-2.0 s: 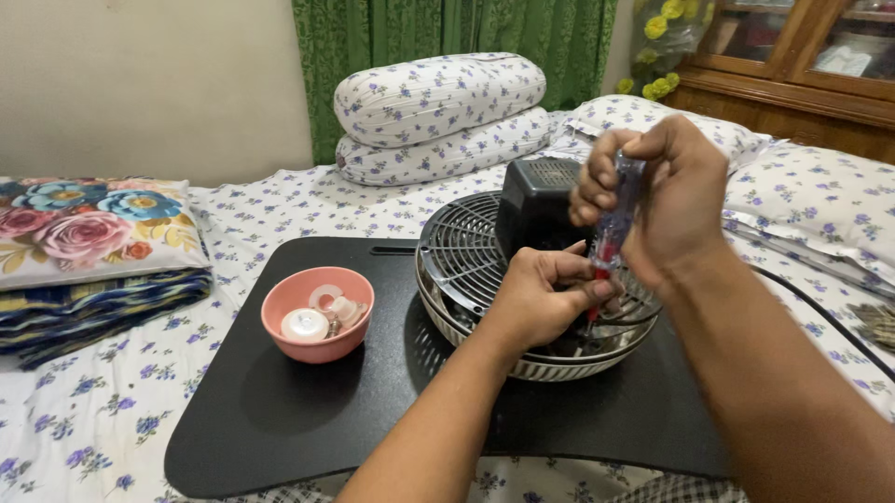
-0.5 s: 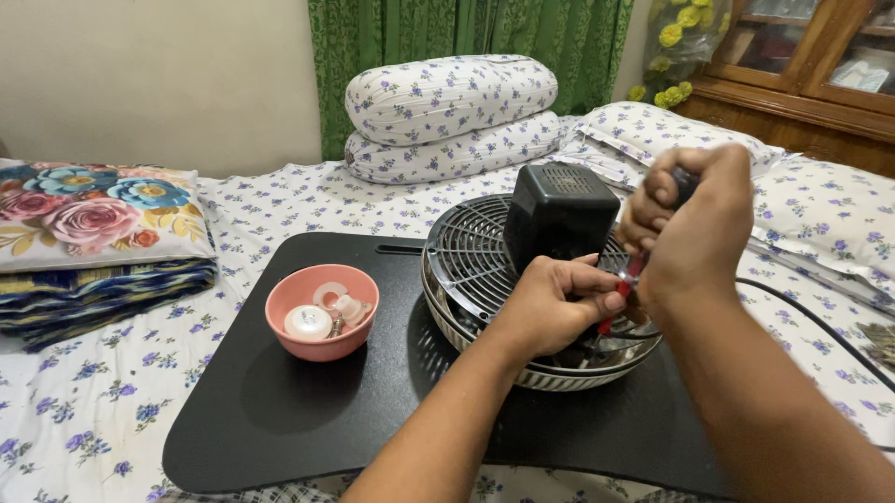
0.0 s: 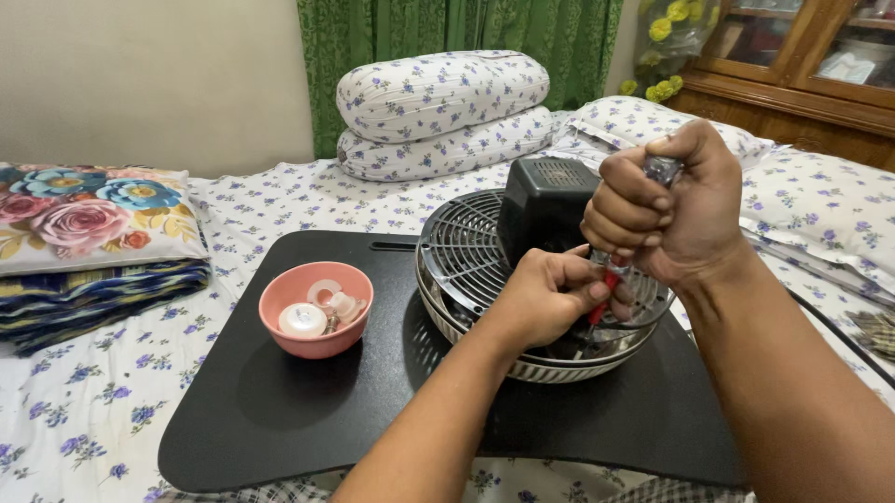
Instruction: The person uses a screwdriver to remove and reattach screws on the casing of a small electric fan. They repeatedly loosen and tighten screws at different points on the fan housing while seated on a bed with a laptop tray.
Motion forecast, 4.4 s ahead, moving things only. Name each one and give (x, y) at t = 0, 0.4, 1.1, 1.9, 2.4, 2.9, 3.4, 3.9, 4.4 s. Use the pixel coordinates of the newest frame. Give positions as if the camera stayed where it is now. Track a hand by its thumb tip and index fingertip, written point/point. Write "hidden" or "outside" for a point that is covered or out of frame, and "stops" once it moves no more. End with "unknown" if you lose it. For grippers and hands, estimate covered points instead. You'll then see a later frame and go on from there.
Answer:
screwdriver with clear handle and red shaft: (625, 245) (633, 247) (650, 247) (643, 255) (641, 250) (644, 255) (673, 257) (658, 265) (651, 258)
left hand: (609, 291)/(626, 296) (622, 298)/(625, 284) (595, 285)/(603, 263) (597, 294)/(604, 270) (595, 296)/(601, 273) stops
right hand: (656, 132)/(677, 199) (705, 143)/(668, 184) (689, 145)/(663, 173) (708, 167)/(655, 186) (684, 187)/(658, 176) (742, 128)/(667, 221) (755, 134)/(723, 224) (739, 152)/(711, 233) (704, 143)/(689, 210)

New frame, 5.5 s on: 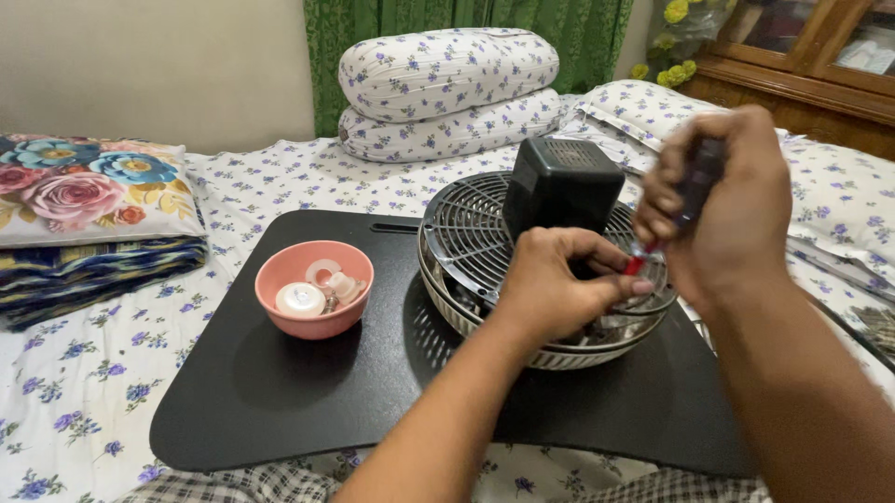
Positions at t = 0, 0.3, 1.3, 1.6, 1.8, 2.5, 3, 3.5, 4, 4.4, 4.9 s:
screwdriver with clear handle and red shaft: (664, 226) (658, 233) (646, 228) (645, 233) (641, 234) outside outside outside outside (849, 308) (807, 358)
cream fan casing with arched handle: hidden hidden hidden hidden hidden outside outside outside (836, 99) (710, 145) (617, 208)
left hand: (647, 289)/(626, 266) (647, 293)/(630, 275) (629, 281)/(626, 261) (628, 286)/(627, 265) (625, 285)/(624, 265) (769, 285)/(773, 265) outside outside (680, 96)/(706, 107) (545, 161)/(567, 159) (501, 215)/(521, 257)
right hand: (720, 110)/(682, 166) (691, 116)/(731, 195) (661, 131)/(610, 168) (687, 111)/(695, 194) (695, 101)/(679, 189) outside outside outside outside (836, 176)/(805, 211) (719, 241)/(731, 291)

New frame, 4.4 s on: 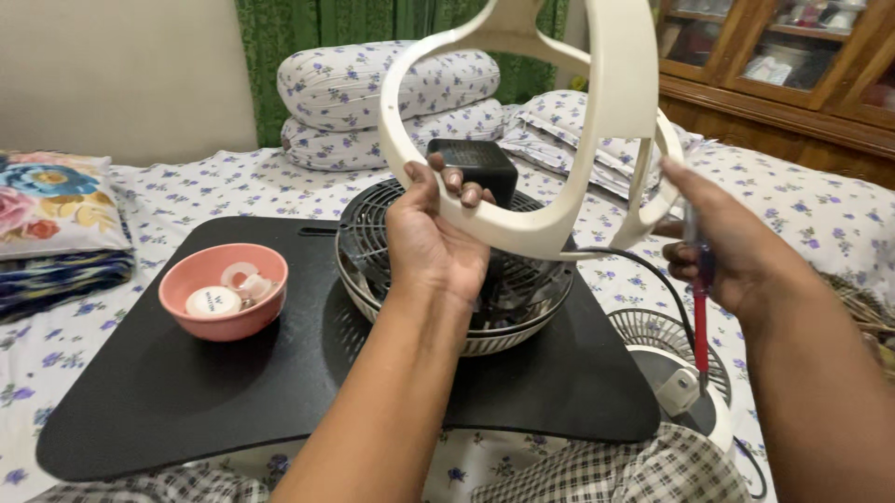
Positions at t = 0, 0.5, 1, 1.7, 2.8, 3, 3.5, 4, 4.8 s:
screwdriver with clear handle and red shaft: (699, 286) (667, 334) (632, 346) (636, 350) (647, 324) (649, 311) (631, 319) (634, 319) (639, 300)
cream fan casing with arched handle: (545, 140) (471, 204) (456, 236) (454, 242) (451, 241) (448, 238) (450, 237) (450, 236) (458, 231)
left hand: (418, 161)/(438, 158) (376, 211)/(402, 253) (355, 257)/(347, 299) (368, 262)/(337, 298) (351, 246)/(320, 264) (335, 236)/(326, 225) (343, 246)/(327, 218) (342, 247)/(328, 218) (371, 221)/(335, 188)
right hand: (674, 169)/(665, 203) (591, 232)/(606, 278) (555, 260)/(587, 311) (558, 281)/(596, 261) (567, 266)/(607, 250) (564, 247)/(602, 236) (552, 264)/(559, 262) (558, 267)/(564, 251) (566, 247)/(581, 232)

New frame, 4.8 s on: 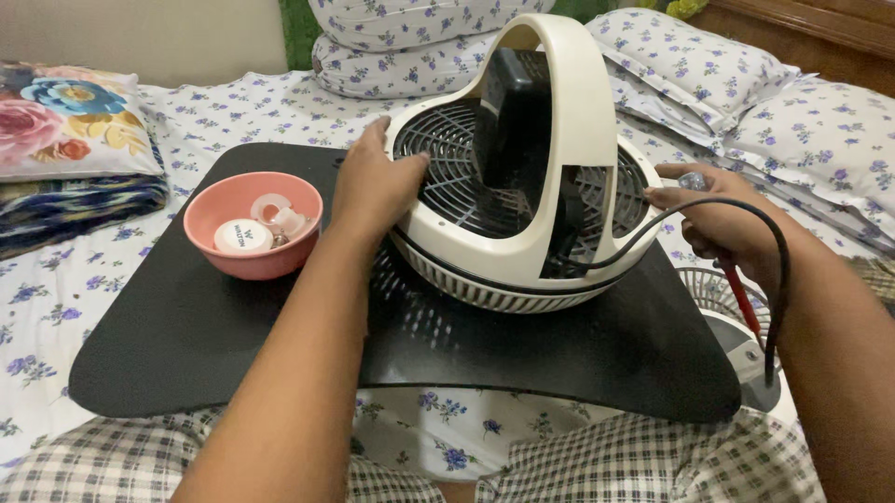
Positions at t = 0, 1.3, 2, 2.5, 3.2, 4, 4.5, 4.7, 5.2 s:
screwdriver with clear handle and red shaft: (724, 261) (715, 263) (719, 258) (735, 261) outside (327, 178) (330, 185) (327, 183) (321, 187)
fan body with black grille and motor: (517, 191) (517, 191) (530, 196) (528, 204) (498, 184) stops
left hand: (420, 155)/(380, 115) (412, 168)/(384, 127) (411, 173)/(387, 131) (414, 174)/(384, 132) (233, 204)/(119, 161) (221, 226)/(181, 182) (208, 224)/(174, 182) stops
right hand: (645, 195)/(659, 180) (653, 202)/(655, 180) (659, 201)/(646, 189) (655, 207)/(650, 193) (352, 56)/(358, 29) (277, 236)/(280, 222) (275, 239)/(277, 229) (276, 247)/(272, 235) (261, 253)/(244, 240)

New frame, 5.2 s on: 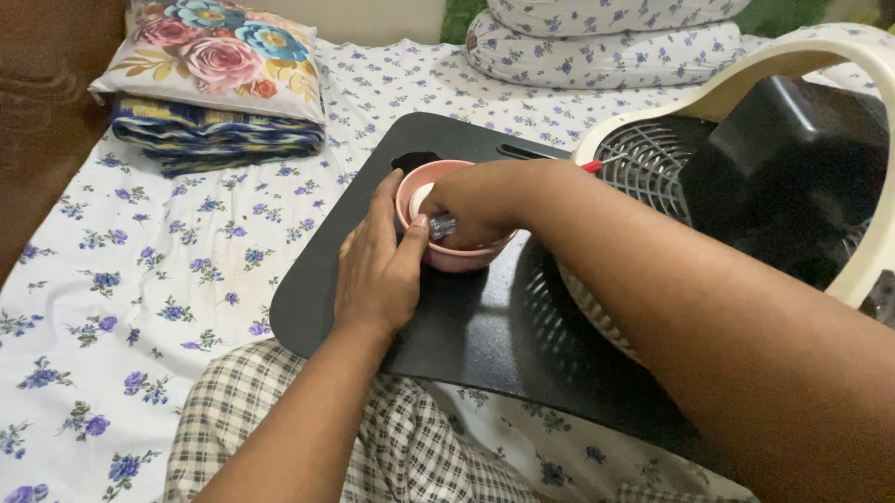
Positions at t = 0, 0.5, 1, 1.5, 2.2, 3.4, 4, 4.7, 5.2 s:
screwdriver with clear handle and red shaft: (520, 196) (546, 34) outside outside outside outside outside outside outside
fan body with black grille and motor: (748, 221) (748, 221) (748, 221) (748, 221) (748, 221) (740, 239) (700, 228) (712, 231) (712, 232)
cream fan casing with arched handle: (783, 193) (783, 193) (783, 193) (783, 193) (783, 193) (771, 215) (728, 206) (732, 211) (700, 206)
small metal screw: hidden hidden hidden outside outside outside (852, 189) (873, 182) (887, 225)
left hand: (421, 217)/(392, 172) (406, 204)/(378, 176) (500, 237)/(478, 182) (738, 327)/(729, 303) (723, 318)/(722, 264) (628, 198)/(572, 167) (604, 114)/(601, 105) (650, 122)/(632, 105) (671, 127)/(648, 103)
right hand: (449, 251)/(430, 232) (508, 96)/(473, 57) outside outside outside outside (861, 195)/(893, 197) (887, 184)/outside (894, 226)/outside

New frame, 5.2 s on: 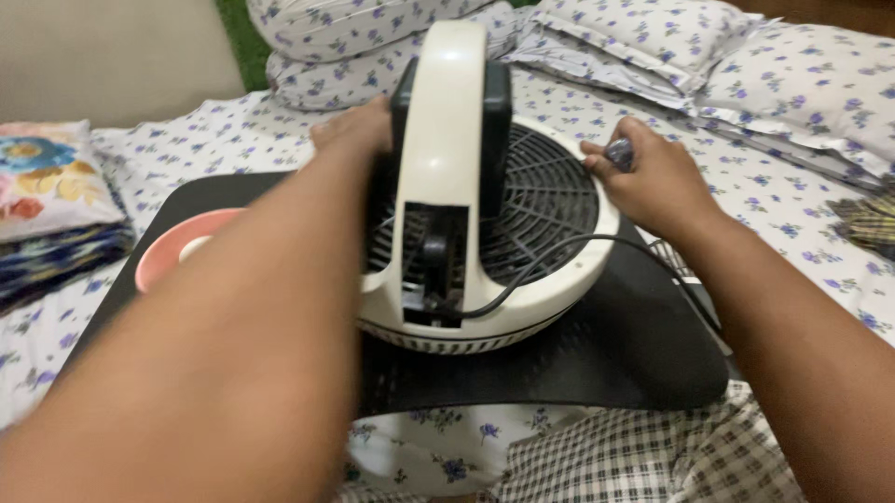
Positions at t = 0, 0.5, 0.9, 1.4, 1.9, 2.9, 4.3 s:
screwdriver with clear handle and red shaft: (629, 168) (622, 159) (717, 145) (681, 224) (673, 235) (673, 245) (807, 117)
fan body with black grille and motor: (468, 210) (444, 204) (448, 217) (448, 217) (448, 217) (453, 216) (482, 207)
cream fan casing with arched handle: (454, 189) (437, 181) (448, 186) (448, 186) (448, 186) (447, 185) (480, 180)
small metal screw: (583, 161) (578, 151) (595, 151) (579, 242) (582, 266) stops
left hand: (404, 125)/(384, 106) (419, 37)/(443, 46) (420, 38)/(450, 49) (413, 40)/(447, 55) (412, 48)/(440, 56) (369, 224)/(278, 250) (363, 203)/(331, 170)
right hand: (585, 160)/(617, 165) (587, 150)/(614, 152) (628, 150)/(640, 152) (598, 241)/(590, 228) (593, 268)/(596, 254) (580, 195)/(607, 215) (752, 112)/(760, 113)

